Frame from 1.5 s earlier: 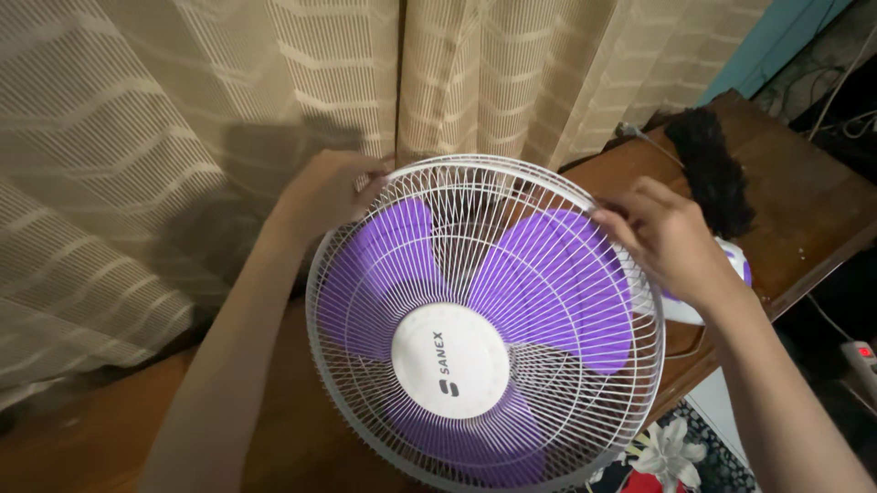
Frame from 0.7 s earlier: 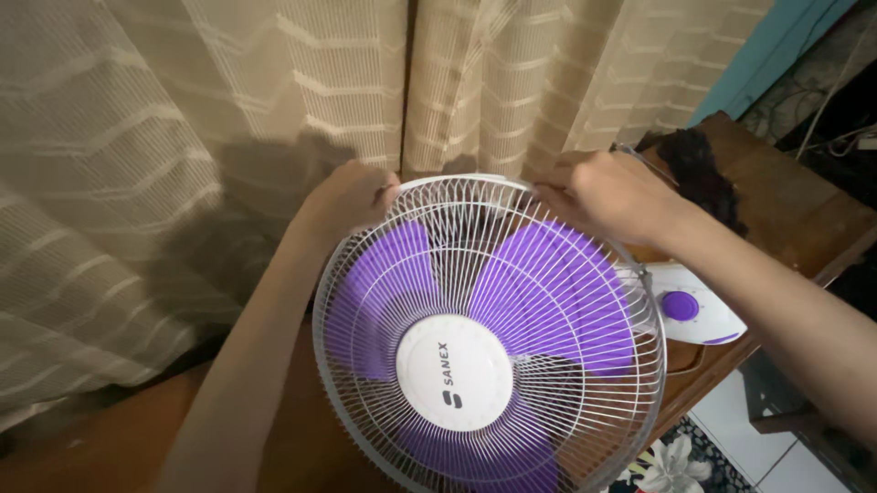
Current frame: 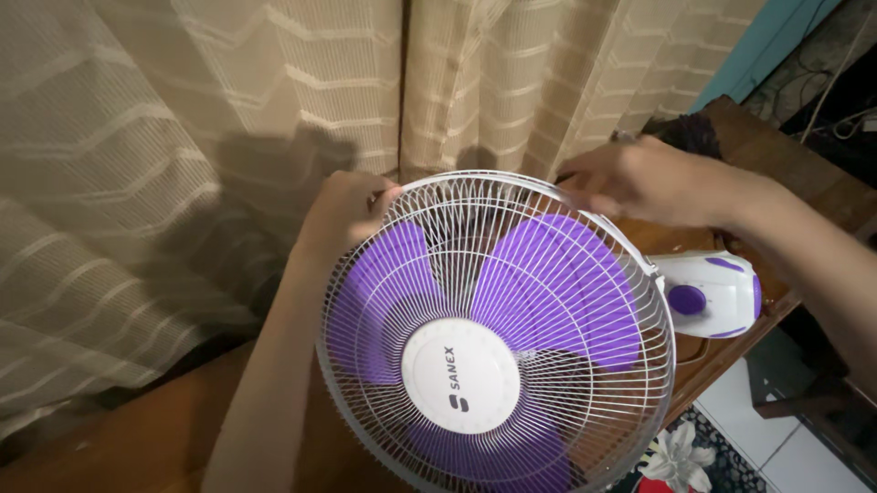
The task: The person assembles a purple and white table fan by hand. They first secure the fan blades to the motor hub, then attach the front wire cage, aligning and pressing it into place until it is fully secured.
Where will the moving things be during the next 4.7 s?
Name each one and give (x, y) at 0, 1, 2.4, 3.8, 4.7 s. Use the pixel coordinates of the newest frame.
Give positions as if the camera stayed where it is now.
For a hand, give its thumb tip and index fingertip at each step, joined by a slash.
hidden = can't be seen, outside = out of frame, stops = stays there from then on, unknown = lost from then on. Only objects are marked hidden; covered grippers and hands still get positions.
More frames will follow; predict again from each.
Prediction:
purple and white table fan with wire cage: (488, 341) (480, 343) (480, 358) (481, 370) (477, 343)
left hand: (398, 194)/(400, 190) (389, 190)/(393, 184) (372, 214)/(379, 209) (297, 350)/(303, 338) (348, 466)/(348, 459)
right hand: (580, 213)/(565, 191) (620, 236)/(607, 225) (619, 251)/(613, 228) (685, 378)/(679, 349) (660, 463)/(662, 430)

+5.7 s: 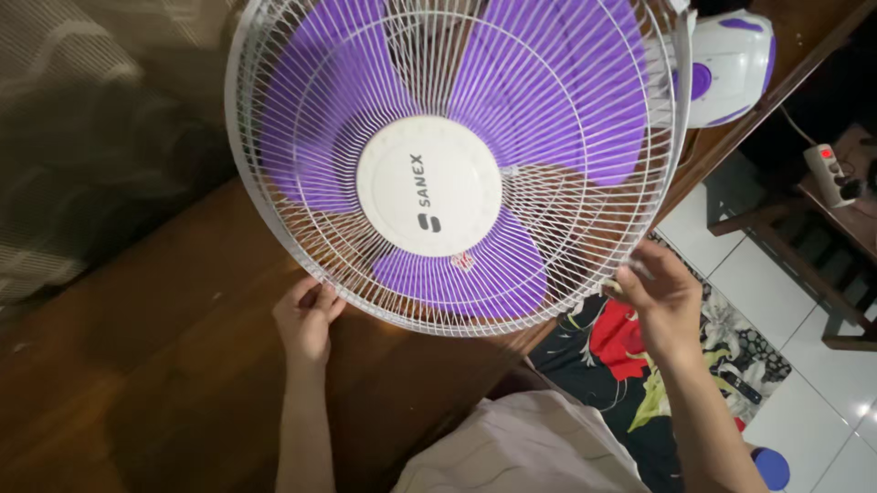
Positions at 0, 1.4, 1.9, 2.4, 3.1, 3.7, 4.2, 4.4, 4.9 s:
purple and white table fan with wire cage: (452, 157) (467, 150) (471, 146) (467, 149) (461, 162) (449, 169) stops
left hand: (329, 287)/(327, 276) (316, 264)/(325, 246) (294, 234)/(308, 228) (280, 214)/(294, 217) (259, 198)/(277, 204) (226, 159)/(249, 170) (233, 85)/(239, 86) (250, 47)/(250, 37) (262, 32)/(266, 41)
right hand: (620, 270)/(628, 241) (580, 308)/(596, 277) (586, 306)/(603, 275) (629, 268)/(638, 235) (631, 256)/(634, 230) (653, 209)/(652, 186) (670, 148)/(663, 134) (672, 116)/(674, 96) (659, 66)/(652, 62)

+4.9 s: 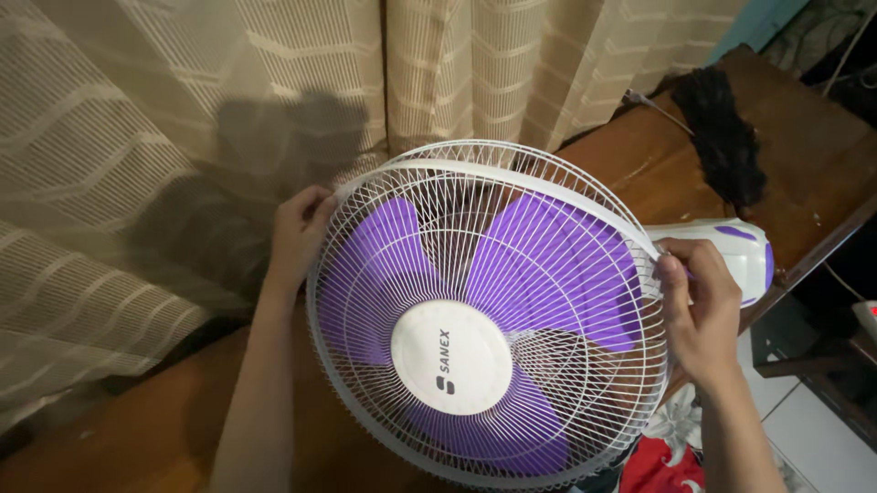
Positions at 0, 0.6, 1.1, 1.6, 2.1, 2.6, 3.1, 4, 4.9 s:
purple and white table fan with wire cage: (480, 325) (485, 323) (480, 315) (483, 317) (488, 314) (492, 309) (495, 304) (492, 301) (487, 306)
left hand: (335, 201)/(337, 204) (348, 195)/(355, 185) (363, 172)/(366, 171) (374, 171)/(379, 164) (394, 160)/(397, 161) (402, 154)/(406, 154) (411, 154)/(410, 159) (453, 140)/(454, 137) (492, 140)/(497, 140)
right hand: (666, 258)/(660, 252) (657, 252)/(658, 234) (643, 239)/(647, 217) (642, 238)/(644, 216) (593, 200)/(598, 178) (566, 179)/(585, 174) (566, 178)/(585, 179) (576, 174)/(579, 159) (574, 175)/(566, 170)

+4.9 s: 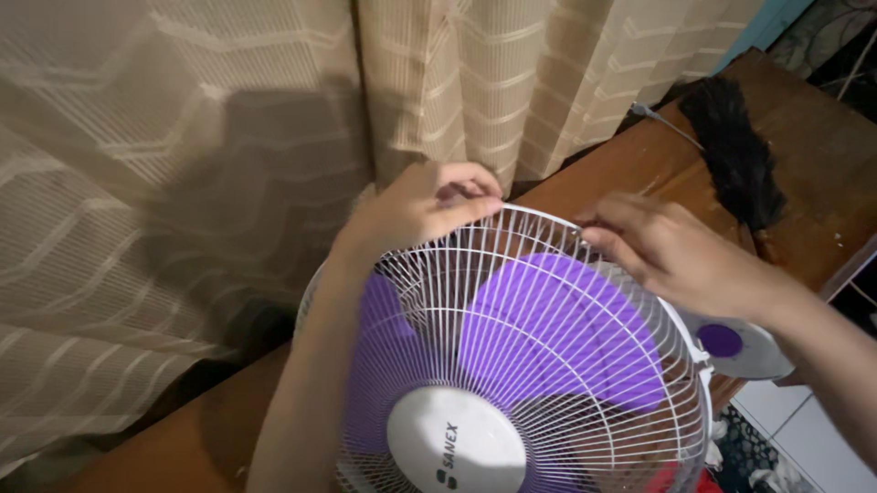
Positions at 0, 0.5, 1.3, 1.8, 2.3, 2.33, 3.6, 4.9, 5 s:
purple and white table fan with wire cage: (491, 398) (490, 410) (493, 418) (507, 418) (498, 408) (498, 410) (510, 336) (526, 414) (521, 402)
left hand: (493, 206)/(499, 200) (566, 245)/(551, 236) (599, 233)/(534, 221) (561, 199)/(541, 201) (508, 193)/(474, 185) (508, 195)/(472, 181) outside outside outside
right hand: (588, 243)/(577, 231) (693, 348)/(676, 321) (667, 459)/(675, 361) (680, 435)/(689, 339) (585, 328)/(603, 239) (588, 324)/(602, 239) (706, 466)/(699, 433) outside/(704, 476) outside/(702, 467)

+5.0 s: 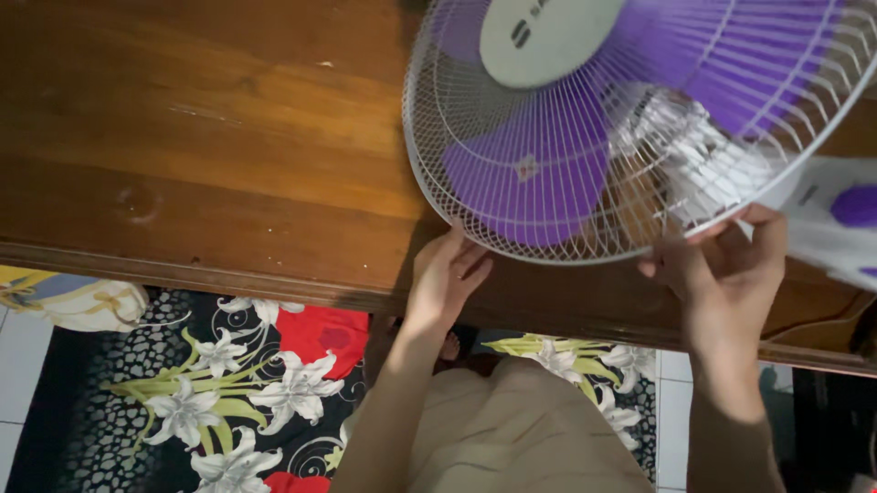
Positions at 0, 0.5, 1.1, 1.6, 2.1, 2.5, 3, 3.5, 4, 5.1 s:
purple and white table fan with wire cage: (610, 68) (612, 57) (593, 51) (583, 82) (572, 67) (575, 69) (573, 66) (573, 59) (567, 55) (575, 37)
left hand: (452, 224)/(471, 223) (435, 206)/(447, 211) (392, 49)/(415, 76) (398, 62)/(412, 77) (388, 83)/(398, 92) (386, 83)/(393, 88) (382, 76)/(390, 82) (381, 72)/(389, 74) (381, 116)/(387, 110) (391, 128)/(405, 126)
right hand: (677, 236)/(721, 208) (668, 269)/(711, 211) outside outside outside outside outside outside outside (370, 14)/(414, 22)

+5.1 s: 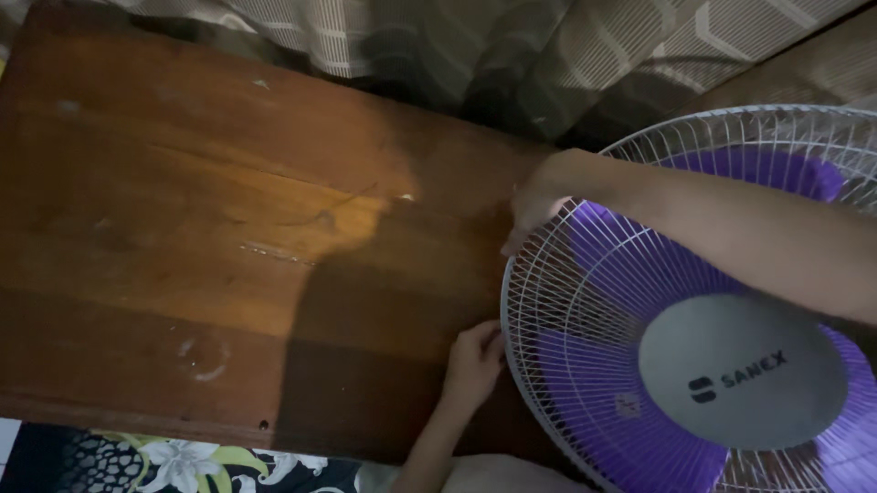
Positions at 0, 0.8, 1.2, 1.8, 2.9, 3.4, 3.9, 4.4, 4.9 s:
purple and white table fan with wire cage: (747, 349) (749, 361) (745, 358) (750, 358) (738, 364) (738, 359) (730, 363) stops
left hand: (502, 336)/(510, 325) (498, 319)/(513, 320) (517, 297)/(510, 291) (550, 333)/(509, 294) (495, 284)/(504, 288) (535, 297)/(505, 291) (521, 307)/(498, 299) (561, 169)/(567, 184) (583, 161)/(579, 173)
right hand: (507, 253)/(541, 241) (512, 238)/(533, 226) (528, 248)/(546, 207) (535, 240)/(563, 212) (575, 174)/(599, 182) (566, 173)/(588, 186) (575, 164)/(608, 170) (644, 117)/(638, 125) (683, 109)/(703, 141)

